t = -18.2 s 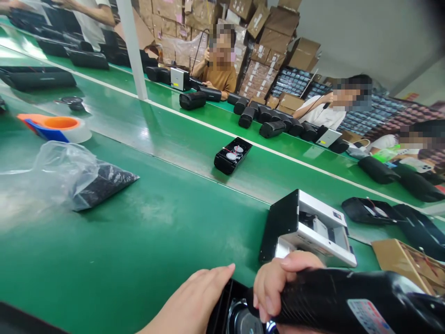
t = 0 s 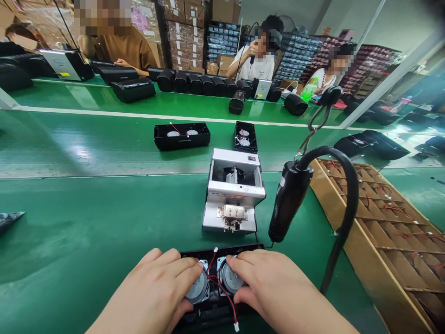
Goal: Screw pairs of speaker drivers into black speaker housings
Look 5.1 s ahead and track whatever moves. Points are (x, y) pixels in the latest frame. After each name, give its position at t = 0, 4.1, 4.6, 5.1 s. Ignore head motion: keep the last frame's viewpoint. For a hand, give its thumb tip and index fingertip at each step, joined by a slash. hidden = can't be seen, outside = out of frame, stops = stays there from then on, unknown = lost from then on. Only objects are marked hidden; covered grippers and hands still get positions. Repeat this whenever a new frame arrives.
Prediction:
black electric screwdriver: (289, 200) hidden (307, 208) (335, 265)
round silver speaker driver: (195, 282) (134, 290) (134, 290) hidden
round silver speaker driver: (232, 275) (193, 284) stops
left hand: (178, 298)/(204, 279) (124, 196)/(135, 178) unknown

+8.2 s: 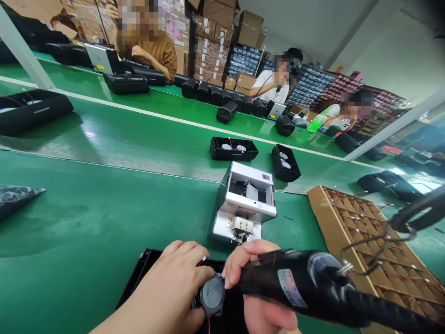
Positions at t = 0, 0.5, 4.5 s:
black electric screwdriver: (289, 281) (356, 251) (341, 209)
left hand: (192, 308)/(213, 292) (202, 319)/(211, 287) unknown
right hand: (299, 331)/(247, 253) (427, 268)/(335, 213) (375, 242)/(291, 190)

